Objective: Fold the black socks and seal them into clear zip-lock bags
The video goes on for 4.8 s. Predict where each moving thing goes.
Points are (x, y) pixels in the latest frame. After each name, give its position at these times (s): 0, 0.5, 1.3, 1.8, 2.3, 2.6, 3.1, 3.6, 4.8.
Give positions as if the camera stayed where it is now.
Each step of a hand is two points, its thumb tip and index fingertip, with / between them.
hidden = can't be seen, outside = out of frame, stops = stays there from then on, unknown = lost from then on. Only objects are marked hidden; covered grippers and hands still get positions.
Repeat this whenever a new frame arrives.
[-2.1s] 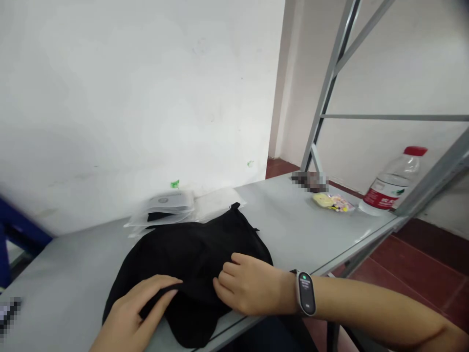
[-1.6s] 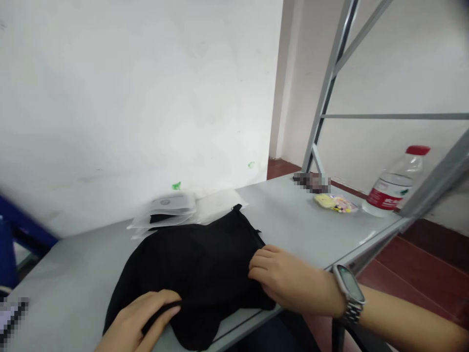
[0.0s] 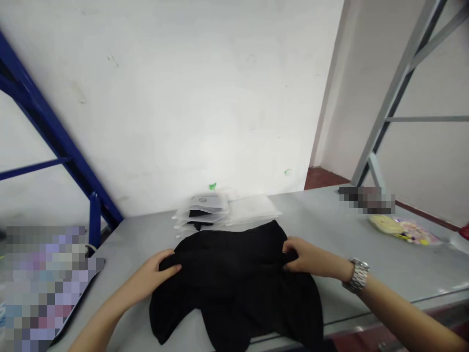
black fabric sock: (231, 274) (239, 261) (229, 272) (198, 273) (269, 200) (292, 197) (319, 199) (266, 262) (268, 258)
clear zip-lock bag: (251, 208) (251, 208) (251, 208) (251, 208) (251, 208) (255, 206) (251, 188) (244, 226) (261, 242)
left hand: (183, 263)/(183, 258) (198, 271)/(202, 256) (202, 267)/(206, 255) (202, 252)/(206, 248) (245, 209)/(247, 211) (251, 218)/(248, 213) (233, 223)/(238, 231) (232, 236)/(229, 251) (258, 291)/(266, 301)
right hand: (287, 265)/(286, 258) (290, 225)/(286, 213) (266, 240)/(270, 243) (192, 334)/(187, 303) (275, 199)/(274, 192) (297, 196)/(297, 194) (324, 198)/(322, 198) (267, 262)/(264, 247) (276, 241)/(267, 230)

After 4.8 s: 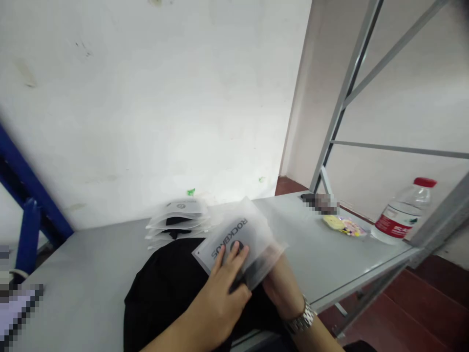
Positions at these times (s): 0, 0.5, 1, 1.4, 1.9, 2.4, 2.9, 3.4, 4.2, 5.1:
black fabric sock: (248, 259) (221, 250) (175, 211) (182, 216) stops
black fabric sock: (169, 288) (169, 288) (169, 288) (210, 289) (211, 286) (222, 289) (220, 294) (217, 286) (224, 290) (202, 296)
clear zip-lock bag: (240, 244) (219, 245) (180, 205) (184, 207) stops
left hand: (240, 292)/(247, 301) (238, 296)/(243, 297) (179, 337)/(181, 299) outside/(215, 322) (190, 330)/(206, 323) (154, 343)/(160, 326) (158, 285)/(154, 285) (163, 264)/(163, 264) (164, 319)/(166, 314) (152, 328)/(162, 292)
right hand: (255, 240)/(247, 232) (238, 240)/(233, 234) (181, 211)/(184, 208) (282, 350)/(252, 303) (285, 274)/(278, 284) (294, 276)/(287, 283) (273, 260)/(271, 253) (261, 233)/(260, 232) (279, 266)/(276, 259) (216, 252)/(222, 261)

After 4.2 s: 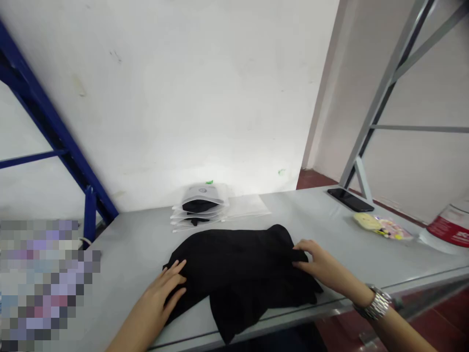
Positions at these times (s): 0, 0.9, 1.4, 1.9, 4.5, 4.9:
black fabric sock: (238, 274) (215, 275) (213, 276) (230, 327) hidden hidden
clear zip-lock bag: (248, 206) (248, 206) (248, 206) (248, 206) (283, 202) (277, 205)
left hand: (185, 289)/(187, 285) (176, 294)/(183, 267) unknown
right hand: (295, 259)/(292, 252) (229, 239)/(236, 247) (227, 284)/(224, 272) outside/(236, 342) unknown

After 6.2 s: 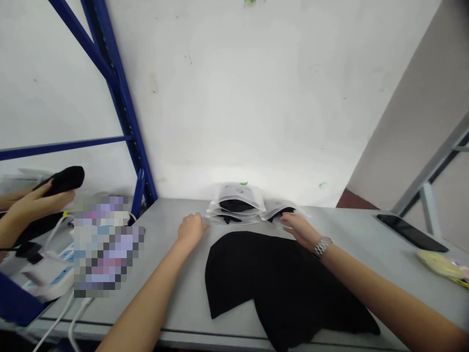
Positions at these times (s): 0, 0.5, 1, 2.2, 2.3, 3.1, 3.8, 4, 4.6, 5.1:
black fabric sock: (282, 284) (265, 290) (270, 275) (266, 275) (272, 266) (268, 266) (267, 265) (259, 252) (263, 244) (238, 208)
left hand: (210, 223)/(205, 222) (271, 351)/(277, 330) (244, 262)/(237, 259) (222, 264)/(218, 260) (230, 256)/(227, 247) (263, 252)/(264, 242) (267, 250)/(265, 236) (258, 239)/(253, 222) (244, 237)/(255, 222) (222, 224)/(221, 222)
right hand: (280, 217)/(278, 215) outside/(335, 323) (331, 277)/(323, 265) (328, 272)/(325, 259) (338, 255)/(337, 249) (296, 256)/(303, 261) (272, 229)/(266, 217) (268, 241)/(259, 235) (266, 233)/(274, 233) (236, 219)/(229, 212)

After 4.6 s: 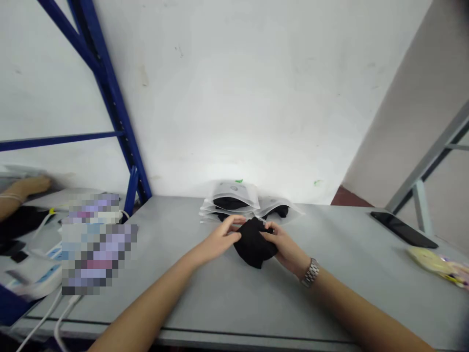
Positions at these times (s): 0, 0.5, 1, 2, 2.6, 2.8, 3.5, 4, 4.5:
black fabric sock: (255, 242) (231, 206) (229, 197) (255, 260) (265, 244) (264, 247) (256, 263) (251, 262) (256, 259)
clear zip-lock bag: hidden (213, 219) (237, 257) (251, 227) (247, 228) (255, 244) (253, 256) (212, 207) hidden
left hand: (235, 235)/(247, 220) (216, 222)/(214, 220) (215, 272)/(222, 281) (237, 232)/(237, 243) (252, 259)/(252, 269) (259, 281)/(259, 291) (245, 234)/(245, 232) (202, 199)/(194, 194) (254, 281)/(255, 231)
right hand: (258, 231)/(266, 231) (229, 217)/(222, 210) (232, 206)/(227, 203) (256, 268)/(257, 250) (263, 246)/(262, 223) unknown

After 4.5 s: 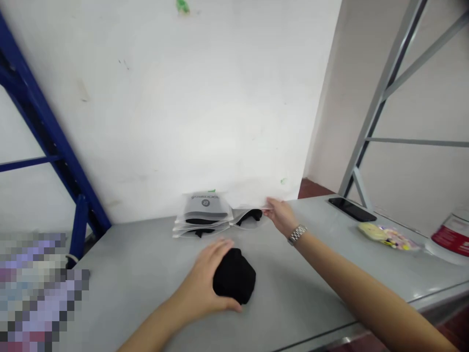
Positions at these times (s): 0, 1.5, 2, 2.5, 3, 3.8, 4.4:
black fabric sock: (234, 277) (242, 288) (248, 308) (246, 292) (255, 290) stops
clear zip-lock bag: hidden (245, 203) (245, 203) (245, 203) (261, 203) (273, 220) (268, 220)
left hand: (236, 302)/(230, 245) (180, 259)/(190, 252) (190, 312)/(196, 289) (194, 251)/(197, 251) (233, 288)/(236, 258) (236, 312)/(238, 271) (238, 310)/(236, 269)

